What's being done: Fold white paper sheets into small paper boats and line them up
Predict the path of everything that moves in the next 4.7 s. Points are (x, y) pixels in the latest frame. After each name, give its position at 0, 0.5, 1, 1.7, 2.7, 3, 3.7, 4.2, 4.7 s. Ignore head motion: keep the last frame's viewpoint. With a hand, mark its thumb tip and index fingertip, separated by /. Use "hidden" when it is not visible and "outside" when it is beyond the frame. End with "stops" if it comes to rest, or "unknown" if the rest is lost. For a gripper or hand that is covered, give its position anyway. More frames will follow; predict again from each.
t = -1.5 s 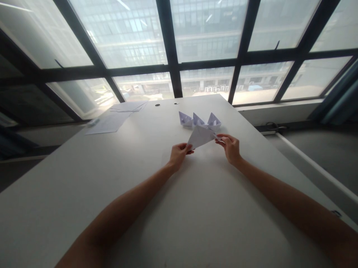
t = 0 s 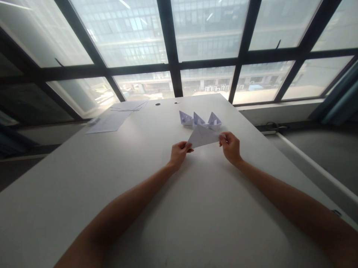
white paper folded into a boat: (202, 137) (202, 137) (204, 137) (201, 148) stops
left hand: (193, 143)/(193, 145) (193, 143)/(193, 146) (192, 144)/(194, 146) (189, 150)/(193, 146) (203, 160)/(198, 147) (203, 160)/(198, 147) (200, 155)/(196, 144) (195, 152)/(197, 144) (193, 144)/(196, 140)
right hand: (220, 136)/(220, 136) (219, 136)/(218, 137) (221, 136)/(219, 134) (217, 145)/(216, 144) (206, 154)/(215, 144) (207, 153)/(216, 143) (207, 153)/(209, 144) (211, 150)/(208, 142) (209, 145)/(204, 139)

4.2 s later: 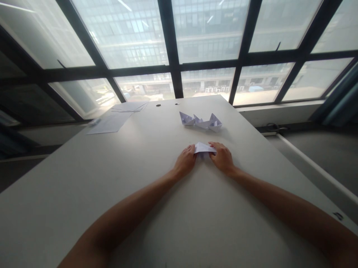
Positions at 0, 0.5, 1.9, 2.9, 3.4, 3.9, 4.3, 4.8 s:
white paper folded into a boat: (204, 149) (202, 150) (205, 154) (204, 157) (204, 156) stops
left hand: (196, 153)/(197, 146) (194, 145)/(197, 141) (201, 157)/(205, 148) (207, 167)/(207, 150) (207, 168)/(207, 151) (203, 166)/(207, 149) (202, 165)/(205, 155) (200, 158)/(204, 154)
right hand: (212, 152)/(209, 143) (210, 147)/(205, 140) (210, 151)/(208, 144) (207, 156)/(202, 146) (203, 159)/(201, 146) (205, 159)/(200, 146) (205, 159)/(201, 147) (210, 154)/(201, 148)

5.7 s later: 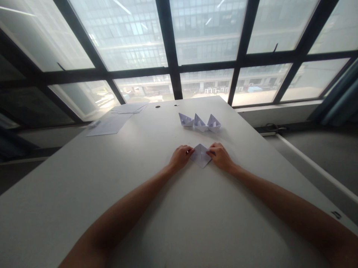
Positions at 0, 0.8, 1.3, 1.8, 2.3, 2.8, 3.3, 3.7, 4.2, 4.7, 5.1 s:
white paper folded into a boat: (201, 156) (202, 157) (203, 158) (202, 156) (200, 156) (203, 161) (204, 163) (203, 162) (203, 150) (203, 155) (206, 159)
left hand: (194, 150)/(194, 153) (192, 152)/(197, 148) (200, 160)/(203, 150) (201, 160)/(201, 151) (200, 159)/(195, 147) (199, 160)/(197, 148) (199, 158)/(198, 147) (194, 150)/(195, 144) (195, 146)/(195, 143) (201, 151)/(203, 149) (208, 158)/(206, 157)
right hand: (208, 152)/(207, 155) (211, 152)/(206, 151) (208, 154)/(205, 153) (204, 157)/(205, 161) (205, 157)/(205, 161) (206, 152)/(203, 146) (205, 157)/(205, 150) (205, 155)/(208, 155) (209, 145)/(211, 143) (208, 148)/(207, 148) (205, 149)/(201, 149)

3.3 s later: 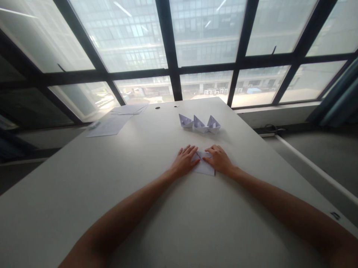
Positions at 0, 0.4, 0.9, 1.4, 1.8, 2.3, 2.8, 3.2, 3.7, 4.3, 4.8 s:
white paper folded into a boat: (204, 164) (203, 163) (202, 151) (202, 156) (206, 160) (205, 160) (197, 152) (195, 154) (193, 155) (192, 149) (194, 151)
left hand: (199, 160)/(198, 148) (194, 151)/(195, 145) (195, 147)/(194, 144) (200, 152)/(203, 150) (207, 159)/(206, 158) (206, 158)/(206, 157) (197, 149)/(197, 154) (199, 151)/(198, 156) (188, 142)/(188, 146) (195, 149)/(195, 151) (198, 152)/(197, 156)
right hand: (204, 158)/(205, 151) (205, 156)/(207, 156) (209, 146)/(210, 144) (208, 149)/(206, 149) (205, 150)/(201, 150) (204, 150)/(199, 146) (199, 157)/(198, 162) (199, 158)/(201, 164) (200, 158)/(203, 166) (201, 154)/(204, 160) (201, 155)/(204, 162)

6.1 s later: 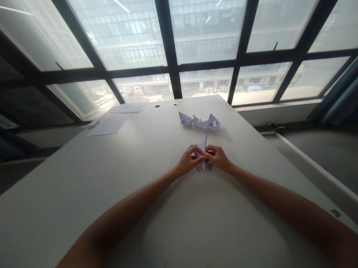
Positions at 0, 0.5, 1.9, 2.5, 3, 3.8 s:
left hand: (206, 157)/(202, 155) (206, 159)/(203, 147) (202, 160)/(204, 144) (199, 150)/(198, 139) (203, 154)/(199, 140) (206, 158)/(203, 153)
right hand: (202, 153)/(207, 156) (202, 152)/(205, 156) (204, 157)/(205, 154) (207, 148)/(204, 145) (212, 149)/(202, 146) (203, 152)/(204, 151)

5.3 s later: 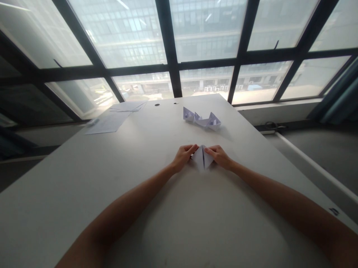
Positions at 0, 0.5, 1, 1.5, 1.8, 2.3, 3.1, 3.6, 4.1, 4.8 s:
white paper folded into a boat: (202, 158) (202, 159) (202, 158) (202, 146) (201, 142) (195, 146) (201, 153) (198, 156) (195, 150) (191, 143)
left hand: (198, 146)/(200, 152) (201, 149)/(201, 155) (200, 148)/(200, 154) (191, 141)/(191, 143) (184, 138)/(183, 142) (191, 142)/(189, 139) (201, 151)/(201, 149) (195, 145)/(196, 144) (192, 142)/(193, 140) (191, 140)/(192, 140)
right hand: (204, 148)/(210, 157) (203, 149)/(211, 158) (204, 148)/(212, 157) (213, 139)/(214, 148) (218, 136)/(217, 142) (205, 148)/(206, 148) (200, 154)/(209, 161) (199, 158)/(209, 163) (200, 159)/(203, 165) (197, 157)/(198, 158)

